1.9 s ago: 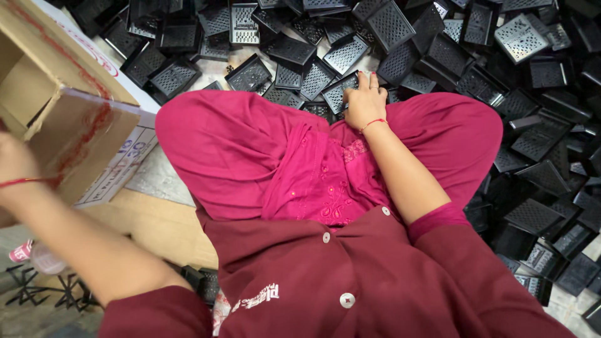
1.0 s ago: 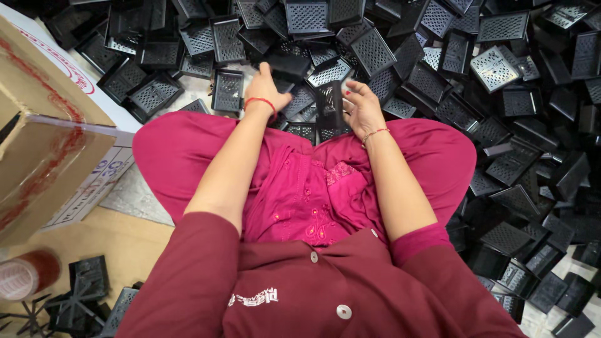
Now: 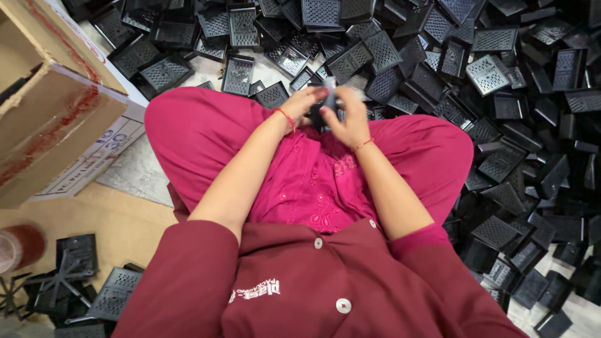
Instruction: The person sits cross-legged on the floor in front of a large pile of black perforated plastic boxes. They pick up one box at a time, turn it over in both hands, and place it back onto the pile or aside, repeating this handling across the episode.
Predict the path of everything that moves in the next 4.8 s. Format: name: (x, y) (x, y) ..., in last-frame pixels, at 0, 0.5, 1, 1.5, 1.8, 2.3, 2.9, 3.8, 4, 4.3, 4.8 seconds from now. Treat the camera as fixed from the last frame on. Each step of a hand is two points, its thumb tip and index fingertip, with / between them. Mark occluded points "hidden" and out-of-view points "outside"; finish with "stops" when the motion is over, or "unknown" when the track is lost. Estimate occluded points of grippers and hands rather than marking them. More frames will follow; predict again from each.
black perforated plastic box half: (330, 94) (339, 96) (346, 92) (329, 97) (328, 101) (328, 101) (328, 101) (320, 84) (317, 86) (321, 90) (329, 103)
black perforated plastic box half: (317, 105) (311, 100) (317, 101) (319, 93) (322, 96) (322, 95) (322, 95) (315, 86) (312, 88) (316, 92) (324, 104)
left hand: (322, 98)/(325, 88) (308, 77)/(325, 90) (305, 76)/(327, 97) (323, 103)/(321, 68) (323, 102)/(325, 72) (322, 102)/(326, 73) (321, 106)/(325, 74) (306, 76)/(313, 63) (306, 76)/(313, 63) (313, 85)/(316, 64) (323, 96)/(322, 82)
right hand: (325, 109)/(331, 92) (334, 103)/(334, 86) (344, 96)/(355, 70) (330, 104)/(331, 78) (333, 103)/(332, 79) (334, 105)/(331, 83) (334, 110)/(330, 87) (332, 109)/(339, 83) (329, 112)/(331, 89) (319, 115)/(329, 86) (323, 112)/(326, 89)

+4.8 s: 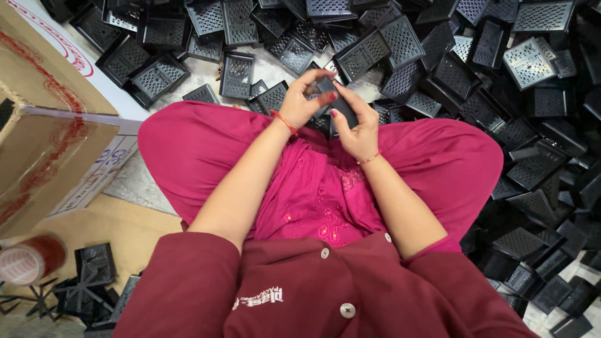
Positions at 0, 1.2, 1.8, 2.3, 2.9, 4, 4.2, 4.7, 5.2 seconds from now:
black perforated plastic box half: hidden (318, 87) (367, 79) (380, 91) (375, 91) (351, 92) (366, 81) (347, 91) (344, 97)
black perforated plastic box half: hidden hidden (319, 84) (315, 77) (314, 85) (334, 97) (308, 63) (336, 93) (337, 94)
left hand: (332, 93)/(331, 74) outside (271, 89)/(269, 79) (314, 100)/(319, 95) (313, 93)/(314, 92) (338, 90)/(324, 65) (335, 85)/(315, 50) (339, 97)/(338, 59) (338, 99)/(342, 64)
right hand: (331, 113)/(335, 88) (314, 118)/(316, 101) (396, 69)/(395, 62) (405, 75)/(382, 61) (390, 78)/(377, 72) (357, 89)/(351, 67) (357, 88)/(368, 62) (349, 99)/(351, 74) (347, 102)/(346, 78)

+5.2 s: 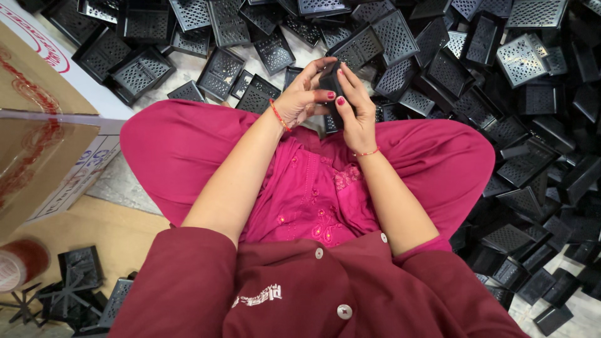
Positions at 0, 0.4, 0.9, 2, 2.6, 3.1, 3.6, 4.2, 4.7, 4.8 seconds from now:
black perforated plastic box half: (336, 94) (335, 92) (327, 86) (320, 74) (317, 78) (323, 83) (312, 94) (334, 80) (337, 87) (337, 87)
black perforated plastic box half: (329, 91) (328, 89) (321, 85) (316, 78) (313, 82) (317, 87) (308, 97) (326, 80) (328, 88) (328, 88)
left hand: (330, 96)/(334, 60) (331, 99)/(332, 62) (327, 101)/(328, 64) (302, 57)/(310, 52) (301, 59)/(315, 72) (299, 58)/(303, 64) (285, 57)/(305, 81) (329, 88)/(336, 65) (327, 92)/(331, 58) (327, 96)/(330, 54)
right hand: (339, 99)/(338, 74) (341, 101)/(338, 78) (334, 107)/(329, 83) (331, 98)/(343, 75) (326, 97)/(339, 75) (327, 97)/(337, 80) (310, 116)/(318, 94) (327, 103)/(345, 61) (322, 110)/(353, 55) (321, 112)/(348, 61)

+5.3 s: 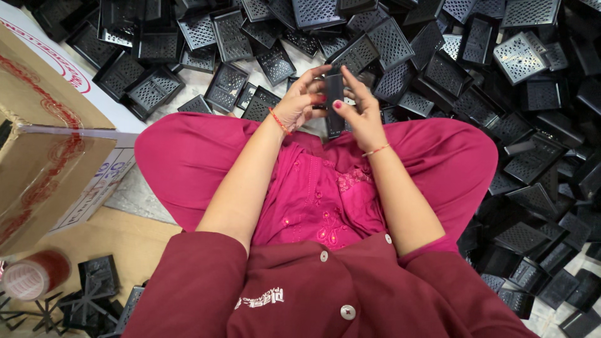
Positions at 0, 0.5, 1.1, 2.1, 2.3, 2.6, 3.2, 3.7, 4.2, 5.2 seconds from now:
black perforated plastic box half: (337, 100) (339, 97) (334, 97) (333, 98) (333, 98) (326, 78) (324, 79) (326, 95) (98, 27) hidden
black perforated plastic box half: (332, 100) (330, 98) (327, 94) (326, 96) (326, 95) (321, 82) (319, 82) (322, 98) (95, 36) hidden
left hand: (323, 98)/(330, 65) (328, 93)/(328, 64) (327, 99)/(327, 65) (329, 104)/(328, 66) (326, 95)/(327, 62) (299, 68)/(314, 54) (307, 69)/(317, 61) (329, 79)/(316, 80) (69, 63)/(76, 49) (275, 53)/(278, 46)
right hand: (334, 106)/(343, 68) (335, 103)/(347, 71) (338, 101)/(336, 77) (341, 107)/(334, 76) (341, 117)/(338, 72) (339, 101)/(350, 71) (340, 100)/(343, 81) (360, 79)/(352, 83) (352, 71)/(344, 72) (341, 95)/(350, 76)

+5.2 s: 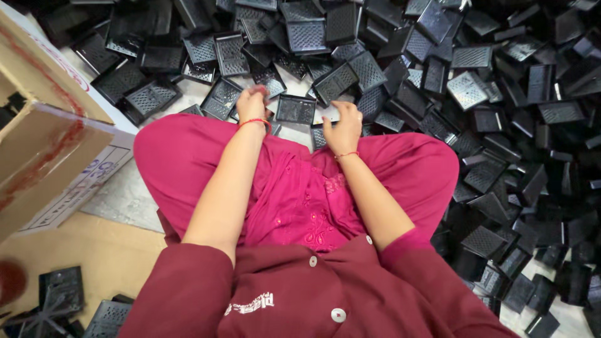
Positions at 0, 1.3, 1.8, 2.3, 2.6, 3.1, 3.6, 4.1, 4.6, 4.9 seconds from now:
black perforated plastic box half: (296, 110) (297, 112) (284, 113) (281, 102) (262, 97) (302, 106) (312, 117) (309, 113) (301, 101) (299, 101)
black perforated plastic box half: (367, 71) (367, 71) (367, 71) (367, 71) (367, 71) (362, 68) (317, 109) (314, 107) (306, 90) (304, 89)
black perforated plastic box half: (335, 83) (335, 83) (335, 83) (339, 86) (300, 108) hidden hidden hidden hidden hidden
left hand: (266, 79)/(269, 74) (288, 87)/(308, 88) (289, 80)/(292, 84) (261, 68)/(283, 82) (238, 68)/(247, 68) (285, 81)/(303, 86) (311, 114)/(314, 90) (309, 117)/(311, 92) (284, 87)/(297, 81) (290, 91)/(298, 89)
right hand: (324, 118)/(332, 103) (296, 132)/(299, 118) (311, 120)/(314, 116) (322, 120)/(336, 98) (314, 126)/(319, 111) (354, 85)/(362, 64) (325, 122)/(320, 102) (312, 135)/(317, 102) (320, 122)/(327, 103) (315, 124)/(321, 104)

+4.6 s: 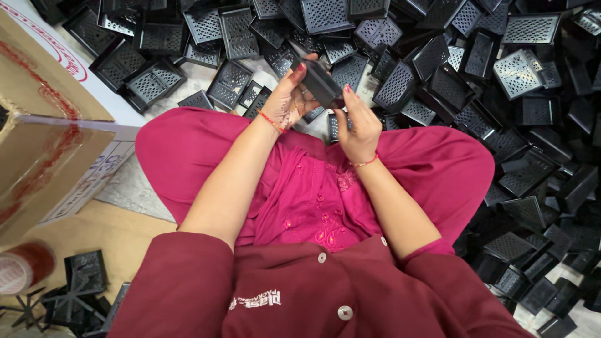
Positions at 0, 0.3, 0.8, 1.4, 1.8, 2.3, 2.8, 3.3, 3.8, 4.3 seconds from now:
black perforated plastic box half: hidden hidden hidden (306, 92) (306, 92) (312, 87) (325, 95) (332, 98) (332, 103) (333, 103)
black perforated plastic box half: (349, 71) (349, 71) (349, 71) (349, 71) (359, 70) (369, 84) (338, 101) (341, 105) stops
left hand: (299, 66)/(314, 57) (306, 70)/(316, 65) (316, 70)/(299, 73) (8, 151)/outside (288, 93)/(286, 80) (321, 105)/(320, 92) (309, 79)/(314, 71) (333, 105)/(333, 72) (333, 108)/(335, 74) (334, 118)/(338, 78)
right hand: (338, 107)/(347, 86) (332, 110)/(341, 89) (331, 96)/(331, 95) (333, 95)/(350, 71) (361, 71)/(368, 74) (364, 81)/(369, 74) (345, 105)/(341, 81) (347, 114)/(346, 87) (347, 121)/(345, 94) (346, 128)/(345, 100)

